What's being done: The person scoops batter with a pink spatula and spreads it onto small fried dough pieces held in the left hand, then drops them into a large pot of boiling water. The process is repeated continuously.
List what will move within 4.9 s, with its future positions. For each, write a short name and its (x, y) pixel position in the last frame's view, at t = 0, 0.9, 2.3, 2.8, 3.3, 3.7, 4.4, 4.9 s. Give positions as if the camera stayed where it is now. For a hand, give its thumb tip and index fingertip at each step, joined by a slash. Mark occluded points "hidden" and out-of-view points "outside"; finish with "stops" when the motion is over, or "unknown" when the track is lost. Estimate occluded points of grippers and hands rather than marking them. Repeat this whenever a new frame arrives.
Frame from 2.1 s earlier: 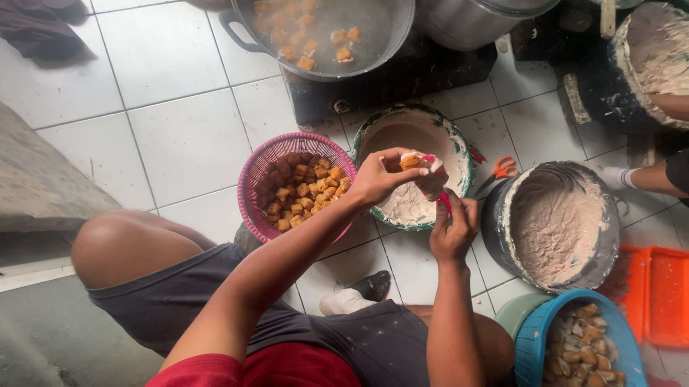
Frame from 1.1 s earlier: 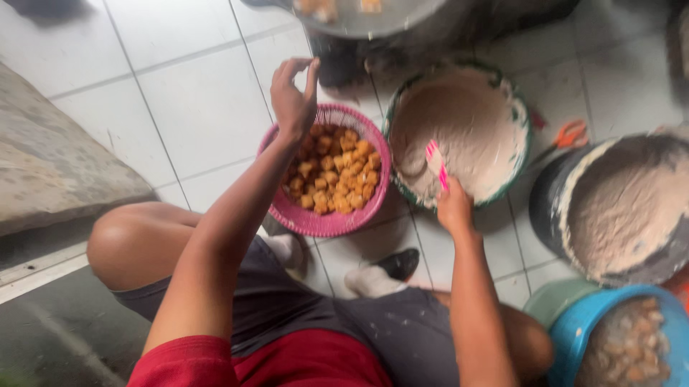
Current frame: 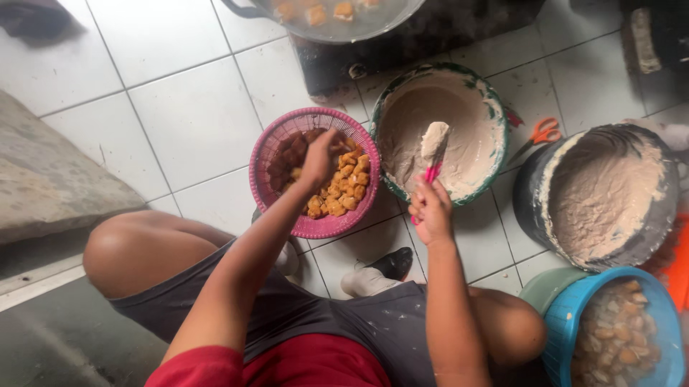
pink spatula: (432, 167) (454, 181) (441, 182) (447, 189) (426, 193) (414, 189) (428, 181) (409, 181)
small golden fried dough piece: (338, 145) (411, 193) (427, 163) (414, 157) (402, 146) (393, 138) hidden hidden
left hand: (339, 148)/(345, 142) (408, 201)/(415, 179) (423, 173)/(423, 137) (421, 171)/(425, 145) (402, 154)/(433, 114) (398, 158)/(385, 109) (292, 111)/(292, 107) (308, 158)/(308, 138)
right hand: (420, 178)/(421, 182) (424, 199)/(421, 195) (439, 202)/(436, 184) (448, 204)/(455, 190) (430, 208)/(435, 193) (417, 207)/(406, 200) (424, 199)/(421, 193) (420, 191)/(415, 183)

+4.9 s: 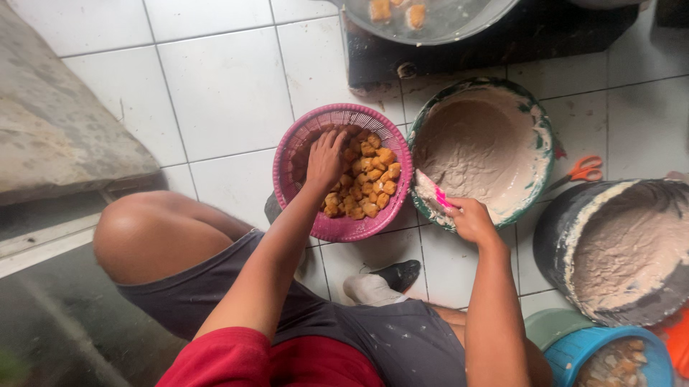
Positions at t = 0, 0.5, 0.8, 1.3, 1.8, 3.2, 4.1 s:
pink spatula: (437, 196) (470, 201) (485, 200) (492, 211) (474, 219) (462, 216) (454, 188)
small golden fried dough piece: hidden (370, 144) (440, 195) (456, 201) (474, 192) (414, 161) hidden
left hand: (337, 154)/(341, 133) (371, 147)/(362, 141) (442, 201)/(445, 180) (443, 198)/(445, 200) (463, 208)/(460, 193) (426, 178)/(426, 150) (334, 157)/(335, 139)
right hand: (448, 208)/(444, 199) (462, 215)/(460, 216) (447, 210)/(455, 209) (465, 221)/(458, 219) (467, 240)/(455, 219) (462, 237)/(471, 223) (456, 206)/(454, 194)

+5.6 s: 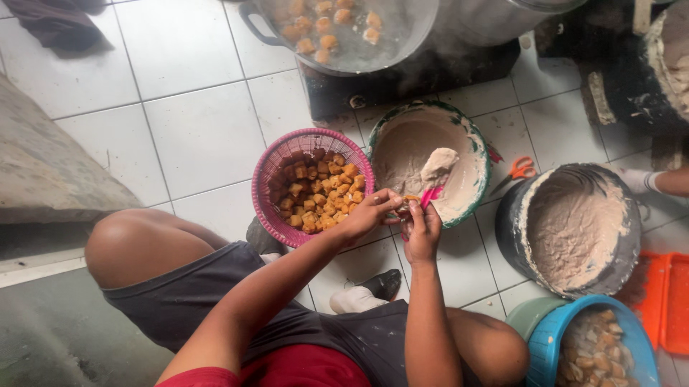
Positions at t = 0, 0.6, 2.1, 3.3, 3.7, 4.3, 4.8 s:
pink spatula: (433, 187) (425, 191) (463, 191) (422, 191) (406, 204) (431, 189) (439, 187)
small golden fried dough piece: (407, 204) (406, 154) (449, 160) hidden hidden hidden hidden
small golden fried dough piece: hidden hidden hidden hidden hidden (339, 163) (407, 197)
left hand: (397, 200)/(399, 206) (400, 161)/(402, 162) (441, 164)/(453, 147) (304, 170)/(296, 157) (307, 179)/(303, 165) (333, 172)/(339, 164) (411, 193)/(404, 189)
right hand: (414, 203)/(408, 202) (435, 203)/(407, 201) (461, 213)/(458, 201) (426, 204)/(426, 200) (416, 209)/(412, 205) (420, 199)/(421, 204) (418, 197)/(414, 197)

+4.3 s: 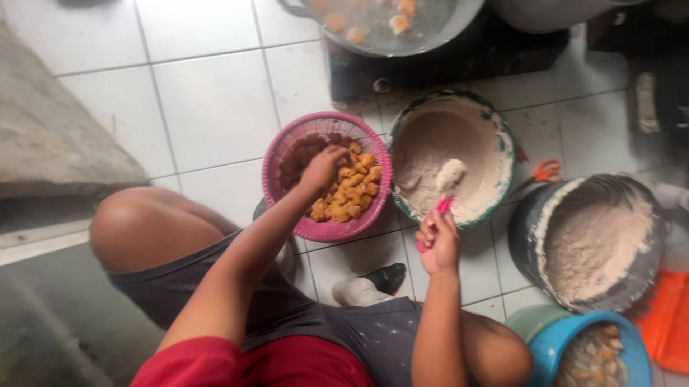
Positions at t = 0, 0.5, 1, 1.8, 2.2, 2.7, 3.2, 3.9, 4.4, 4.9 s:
pink spatula: (445, 199) (456, 203) (476, 202) (484, 208) (494, 214) (493, 216) (472, 219) (446, 218) (438, 199) (416, 204)
small golden fried dough piece: (347, 157) (419, 207) (441, 192) (484, 176) (482, 178) (467, 169) (487, 184) (344, 85) hidden hidden
left hand: (340, 166)/(347, 159) (424, 203)/(416, 198) (431, 186)/(431, 185) (471, 174)/(480, 148) (479, 194)/(489, 166) (455, 174)/(492, 148) (480, 197)/(499, 157) (348, 92)/(338, 81) (319, 134)/(316, 121) (309, 193)/(311, 174)
right hand: (431, 208)/(431, 213) (432, 212)/(427, 210) (454, 209)/(443, 207) (478, 223)/(480, 209) (486, 229)/(498, 218) (483, 234)/(485, 221) (466, 236)/(459, 220) (443, 227)/(431, 213) (428, 211)/(428, 209) (430, 219)/(427, 214)

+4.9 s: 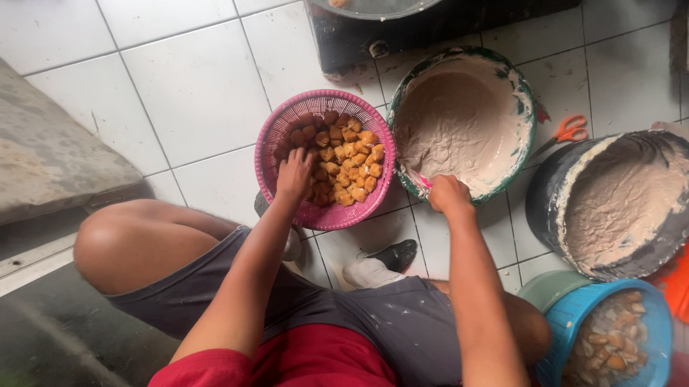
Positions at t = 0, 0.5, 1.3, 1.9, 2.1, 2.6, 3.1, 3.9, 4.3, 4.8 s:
pink spatula: (422, 181) (437, 166) (470, 184) (465, 184) (472, 187) (469, 190) (460, 194) (467, 204) (458, 190) (479, 183)
small golden fried dough piece: hidden (354, 155) (430, 193) (424, 195) (431, 201) (432, 191) (453, 159) (441, 159) (357, 126) hidden
left hand: (308, 176)/(309, 156) (355, 156)/(354, 143) (423, 191)/(425, 184) (416, 202)/(423, 187) (419, 211)/(430, 194) (417, 181)/(420, 180) (446, 165)/(447, 160) (449, 174)/(449, 151) (365, 127)/(359, 122) (339, 63)/(329, 40)
right hand: (438, 196)/(434, 190) (433, 183)/(428, 180) (441, 199)/(435, 195) (431, 199)/(430, 198) (441, 202)/(438, 202) (440, 205)/(436, 201) (463, 214)/(438, 199) (468, 222)/(475, 208) (458, 214)/(461, 203) (463, 203)/(456, 191)

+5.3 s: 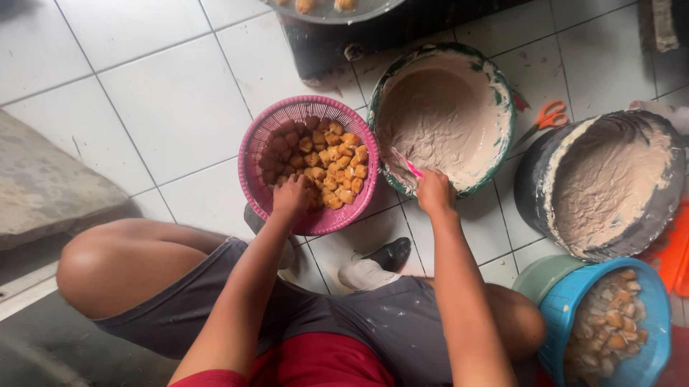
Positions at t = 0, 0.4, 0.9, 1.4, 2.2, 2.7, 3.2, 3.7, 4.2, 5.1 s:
pink spatula: (411, 168) (398, 166) (424, 153) (452, 150) (445, 153) (441, 155) (431, 157) (450, 161) (436, 165) (450, 176)
small golden fried dough piece: hidden hidden hidden (405, 168) (404, 172) (403, 169) (389, 136) (405, 148) (427, 136) (415, 125)
left hand: (309, 191)/(304, 179) (309, 198)/(305, 189) (306, 178)/(304, 176) (405, 165)/(398, 167) (398, 164)/(403, 166) (394, 162)/(400, 168) (380, 134)/(379, 139) (398, 143)/(395, 148) (424, 145)/(424, 141) (406, 136)/(410, 113)
right hand: (419, 178)/(420, 174) (408, 177)/(405, 170) (419, 171)/(418, 169) (419, 163)/(419, 163) (419, 173)/(415, 169) (417, 172)/(414, 173) (423, 177)/(405, 180) (434, 177)/(422, 174) (436, 185)/(419, 168) (451, 190)/(454, 176)

